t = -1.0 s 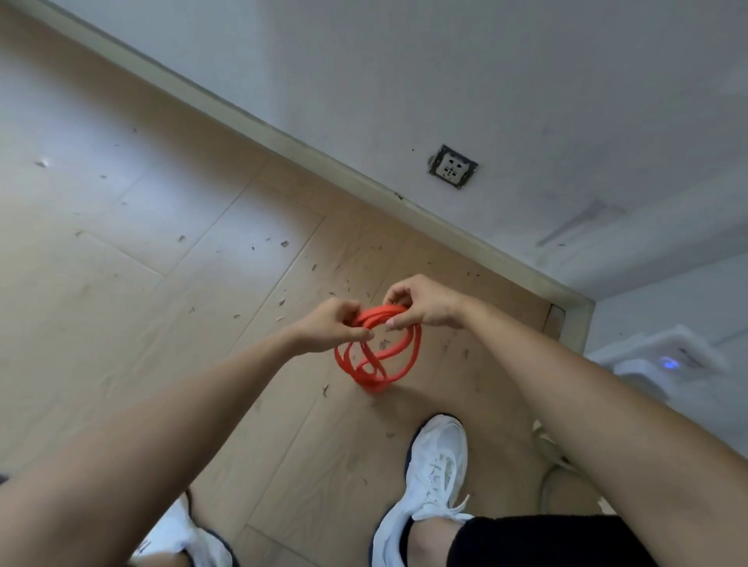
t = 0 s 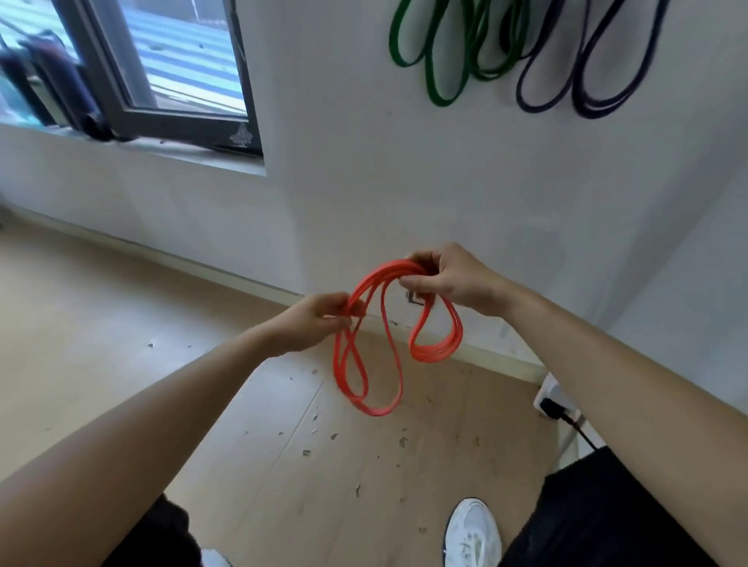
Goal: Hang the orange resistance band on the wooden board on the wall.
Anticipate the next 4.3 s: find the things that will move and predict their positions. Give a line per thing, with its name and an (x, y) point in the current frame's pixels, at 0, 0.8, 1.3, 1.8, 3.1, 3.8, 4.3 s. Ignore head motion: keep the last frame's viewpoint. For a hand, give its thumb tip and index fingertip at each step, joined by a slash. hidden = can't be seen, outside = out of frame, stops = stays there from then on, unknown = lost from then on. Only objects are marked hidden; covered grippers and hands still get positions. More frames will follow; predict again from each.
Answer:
orange resistance band: (388, 321) (419, 105) outside outside outside outside outside
left hand: (349, 323)/(364, 311) (401, 75)/(403, 73) outside outside outside outside (414, 14)/outside
right hand: (402, 282)/(400, 281) (460, 7)/(458, 4) outside outside outside outside outside

